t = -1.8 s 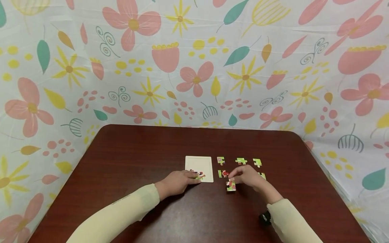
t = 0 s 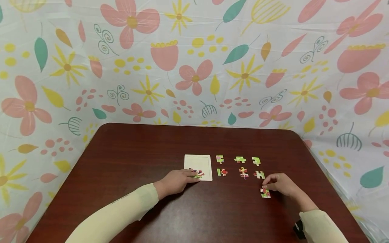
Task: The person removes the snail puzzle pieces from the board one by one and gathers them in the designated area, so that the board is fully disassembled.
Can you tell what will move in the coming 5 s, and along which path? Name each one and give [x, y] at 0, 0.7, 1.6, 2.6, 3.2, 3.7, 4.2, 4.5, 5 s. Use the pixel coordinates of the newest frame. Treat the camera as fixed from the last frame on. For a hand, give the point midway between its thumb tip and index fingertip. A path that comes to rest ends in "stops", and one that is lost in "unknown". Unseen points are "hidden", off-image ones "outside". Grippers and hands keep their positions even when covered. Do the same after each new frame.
right hand: [270, 187] [270, 187] [265, 174] [209, 167] [205, 170] stops

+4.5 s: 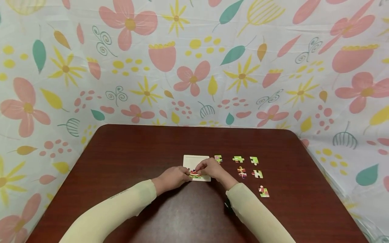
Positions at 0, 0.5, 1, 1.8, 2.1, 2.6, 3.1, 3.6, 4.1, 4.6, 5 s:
red-striped and green edge puzzle piece: [195, 174] [195, 174] [199, 174] [227, 182] [236, 182] [243, 188] [246, 191] stops
right hand: [203, 172] [204, 171] [208, 170] [235, 176] [245, 178] [251, 183] [254, 186] [253, 186] [253, 187] [251, 183] [233, 167]

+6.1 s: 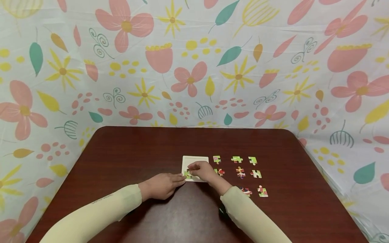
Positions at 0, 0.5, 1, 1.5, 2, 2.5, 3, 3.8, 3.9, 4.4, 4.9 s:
mostly green corner puzzle piece: [188, 174] [187, 173] [187, 174] [188, 174] [191, 175] [202, 179] [216, 187] [222, 190] stops
right hand: [195, 171] [195, 169] [195, 170] [197, 170] [199, 170] [209, 175] [223, 182] [229, 186] stops

